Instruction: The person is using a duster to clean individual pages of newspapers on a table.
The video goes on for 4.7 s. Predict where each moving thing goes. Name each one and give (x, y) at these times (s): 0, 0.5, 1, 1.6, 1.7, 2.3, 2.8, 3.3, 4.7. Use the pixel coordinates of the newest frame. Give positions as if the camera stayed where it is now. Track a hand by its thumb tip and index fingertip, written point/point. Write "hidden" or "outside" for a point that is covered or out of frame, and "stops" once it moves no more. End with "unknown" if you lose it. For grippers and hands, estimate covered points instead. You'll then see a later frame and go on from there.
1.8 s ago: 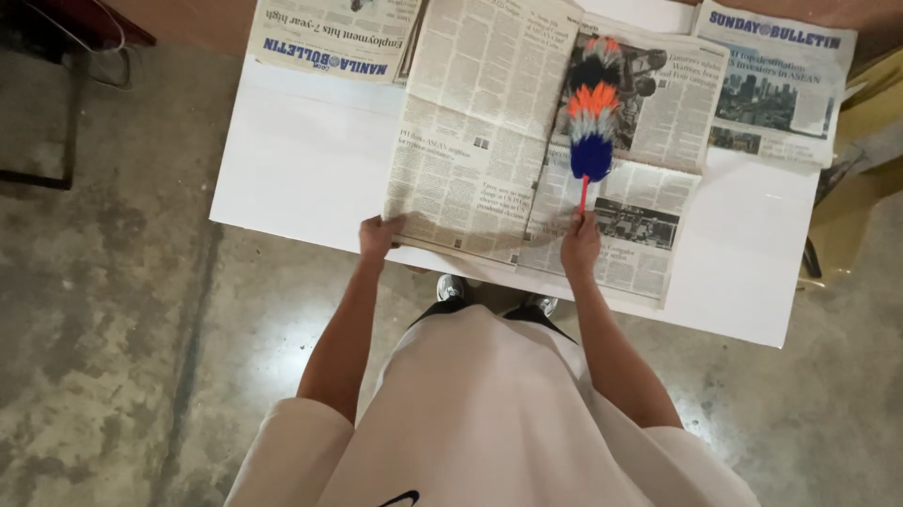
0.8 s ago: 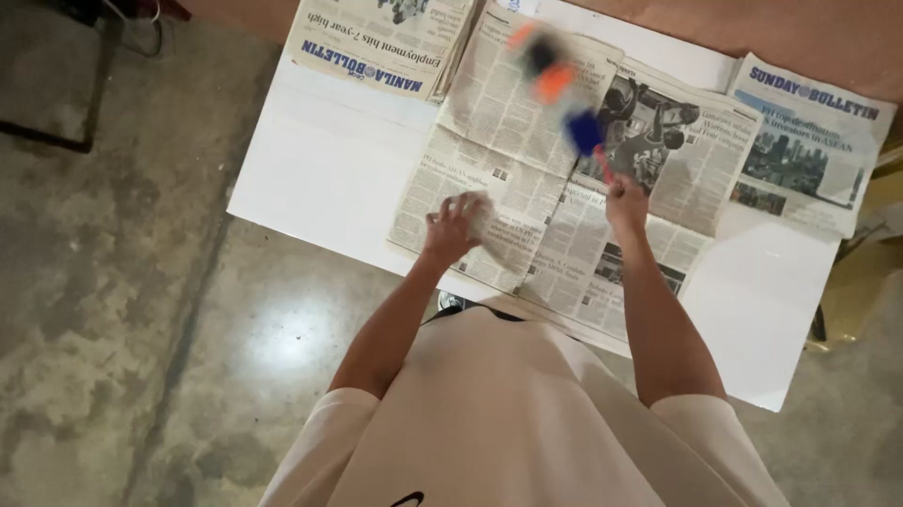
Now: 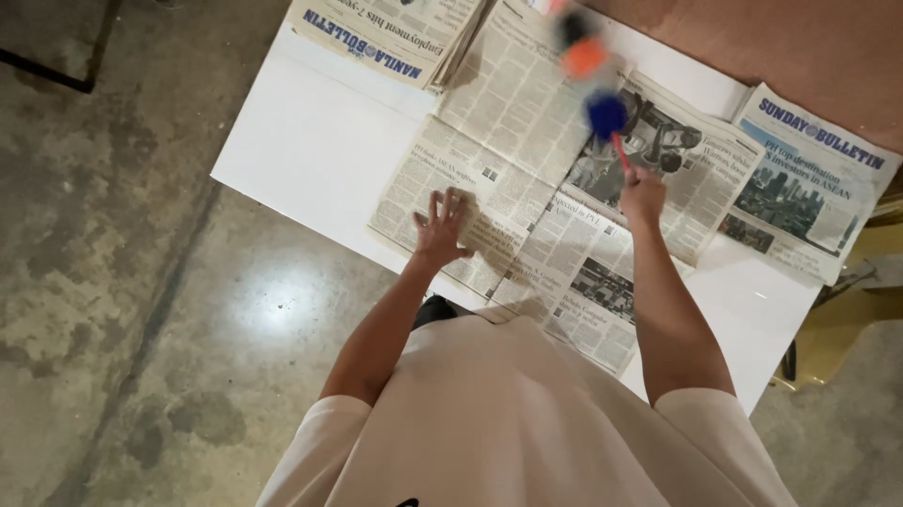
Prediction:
multicolored feather duster: (593, 79) (534, 90) (471, 165) (524, 213) (590, 122) (558, 120) (549, 157) (661, 179) (678, 254)
left hand: (468, 258)/(465, 198) (420, 225)/(409, 184) (381, 222)/(352, 197) (379, 223)/(343, 197) (377, 224)/(343, 198) (372, 214)/(343, 177) (500, 229)/(519, 195) (488, 243)/(509, 198) (495, 228)/(507, 188)
right hand: (622, 183)/(619, 182) (590, 186)/(586, 184) (562, 224)/(554, 219) (622, 237)/(618, 235) (641, 210)/(639, 209) (640, 187)/(639, 193) (601, 250)/(608, 246) (605, 266)/(605, 270) (632, 344)/(627, 332)

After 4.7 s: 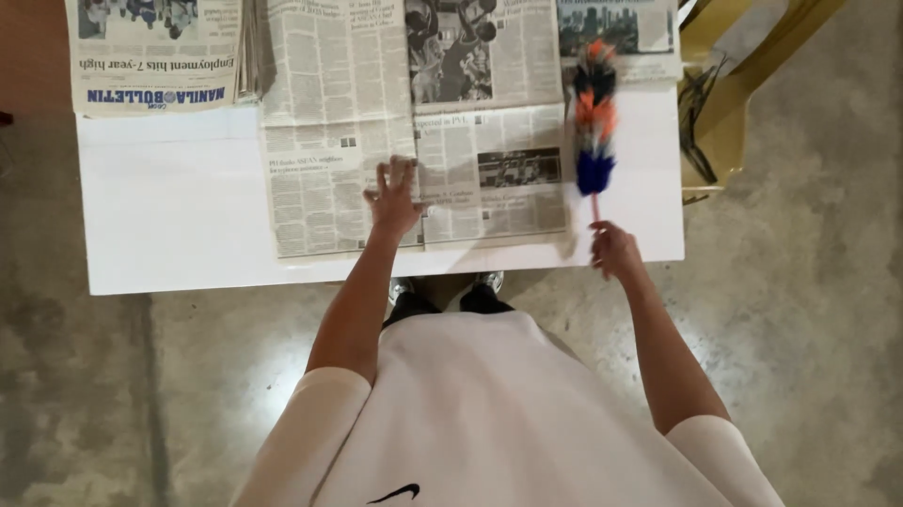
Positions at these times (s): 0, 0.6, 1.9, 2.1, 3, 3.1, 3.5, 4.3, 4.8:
multicolored feather duster: (594, 134) (540, 99) (606, 82) (601, 71) (441, 71) (451, 66) (376, 132) (446, 5) (400, 1)
left hand: (424, 203)/(413, 161) (437, 197)/(421, 158) (492, 216)/(490, 210) (447, 209)/(450, 192) (272, 219)/(270, 225) (283, 225)/(278, 229) (326, 217)/(311, 202) (364, 245)/(334, 199) (409, 232)/(394, 185)
right hand: (600, 236)/(591, 228) (601, 192)/(596, 192) (606, 189)/(594, 187) (585, 182)/(573, 181) (471, 163)/(473, 164) (481, 161)/(483, 161) (473, 162)/(472, 159) (499, 100)/(495, 104) (476, 88)/(469, 90)

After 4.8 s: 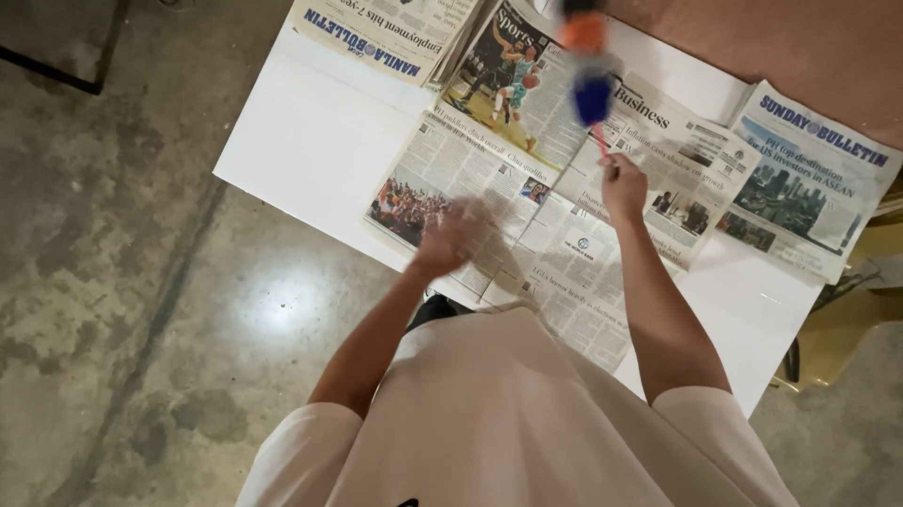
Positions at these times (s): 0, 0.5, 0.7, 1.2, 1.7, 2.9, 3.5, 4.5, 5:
multicolored feather duster: (587, 59) (524, 102) (575, 108) (632, 87) (463, 200) (571, 81) (564, 82) (700, 209) (655, 268)
open newspaper: (552, 186) (563, 172) (568, 173) (562, 166) stops
left hand: (473, 256)/(485, 211) (518, 291)/(544, 247) (523, 288)/(548, 240) (515, 229)/(514, 193) (399, 215)/(383, 188) (440, 234)/(428, 183) (436, 242)/(426, 190) (496, 268)/(517, 219) (494, 268)/(513, 219)
right hand: (605, 168)/(597, 166) (603, 181)/(596, 177) (636, 194)/(625, 191) (635, 191)/(623, 191) (557, 243)/(550, 239) (608, 179)/(606, 177) (612, 176)/(611, 178) (629, 307)/(645, 278) (590, 361)/(605, 339)

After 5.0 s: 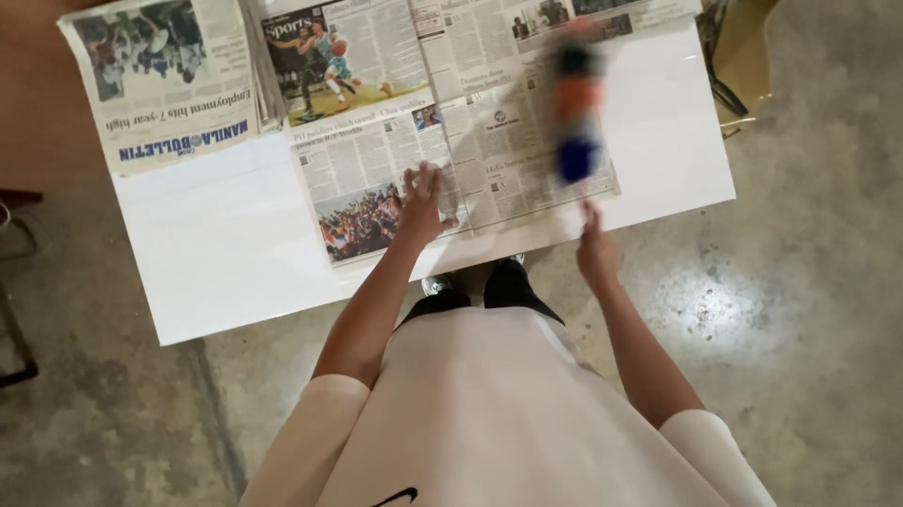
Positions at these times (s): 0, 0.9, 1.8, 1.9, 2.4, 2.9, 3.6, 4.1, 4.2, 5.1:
multicolored feather duster: (577, 115) (487, 110) (607, 24) (612, 23) outside (492, 20) (454, 47) (411, 80) (414, 146) (412, 208)
open newspaper: (439, 107) (439, 107) (439, 107) (442, 102) (445, 97) (469, 99) (456, 86) (455, 93) stops
left hand: (455, 222)/(438, 171) (501, 218)/(490, 172) (573, 224)/(575, 201) (574, 219)/(572, 206) (531, 169)/(528, 169) (392, 216)/(384, 211) (421, 206)/(400, 177) (407, 223)/(384, 196) (407, 225)/(383, 197) (374, 242)/(341, 233)
right hand: (587, 232)/(584, 205) (577, 200)/(571, 186) (630, 130)/(617, 142) (633, 128)/(618, 142) (640, 117)/(625, 124) (542, 128)/(534, 132) (518, 130)/(517, 131) (518, 121)/(515, 128) (523, 118)/(519, 125) (506, 166)/(499, 166)

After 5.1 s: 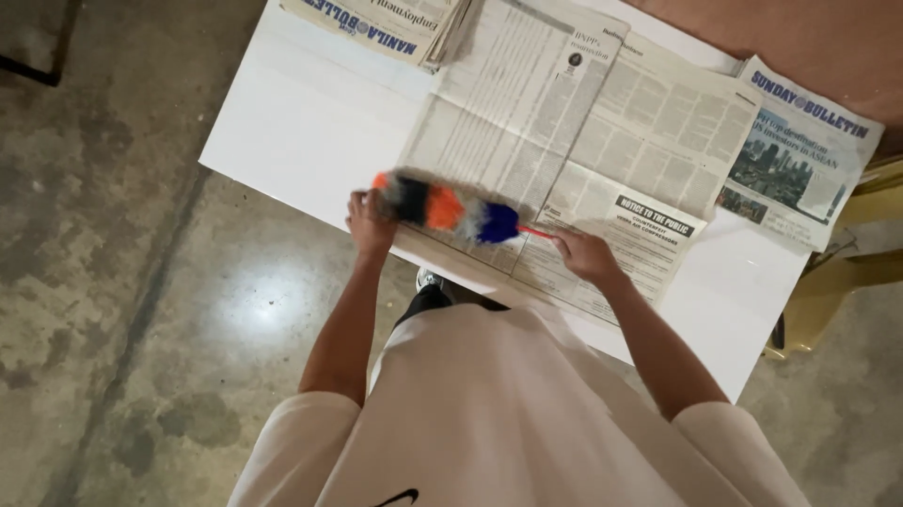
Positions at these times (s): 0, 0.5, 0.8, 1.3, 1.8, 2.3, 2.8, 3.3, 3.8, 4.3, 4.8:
multicolored feather duster: (459, 211) (464, 202) (540, 130) (500, 151) (542, 110) (719, 147) (623, 163) (538, 236) (690, 256) (701, 183) (747, 134)
left hand: (404, 213)/(382, 186) (403, 208)/(388, 193) (397, 201)/(388, 197) (392, 208)/(384, 203) (394, 194)/(397, 190) (501, 236)/(509, 187) (497, 235)/(507, 181) (498, 229)/(498, 188) (494, 226)/(504, 176) (493, 226)/(502, 177) (540, 235)/(548, 197)
right hand: (560, 237)/(553, 231) (558, 243)/(555, 245) (577, 230)/(575, 237) (592, 214)/(591, 218) (610, 192)/(612, 194) (662, 249)/(670, 225) (605, 292)/(607, 266) (591, 341)/(590, 324) (635, 357)/(637, 348) (659, 296)/(659, 292) (702, 222)/(691, 225)

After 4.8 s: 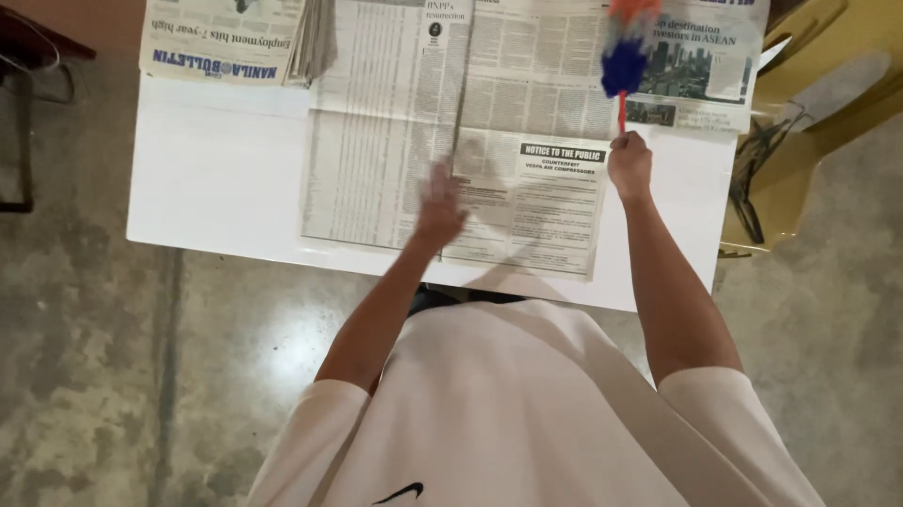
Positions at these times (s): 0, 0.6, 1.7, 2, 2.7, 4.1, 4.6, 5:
multicolored feather duster: (628, 42) (646, 125) (649, 172) (642, 146) (481, 79) (475, 50) (441, 129) (382, 148)
left hand: (470, 207)/(460, 168) (549, 273)/(562, 246) (561, 246)/(563, 246) (545, 214)/(550, 207) (312, 210)/(328, 199) (363, 233)/(343, 198) (367, 238)/(343, 198) (324, 222)/(310, 203)
right hand: (620, 141)/(614, 148) (635, 225)/(624, 234) (617, 266)/(605, 270) (606, 240)/(595, 246) (482, 184)/(484, 188) (527, 138)/(529, 142) (553, 143)/(559, 143) (489, 184)/(494, 188)

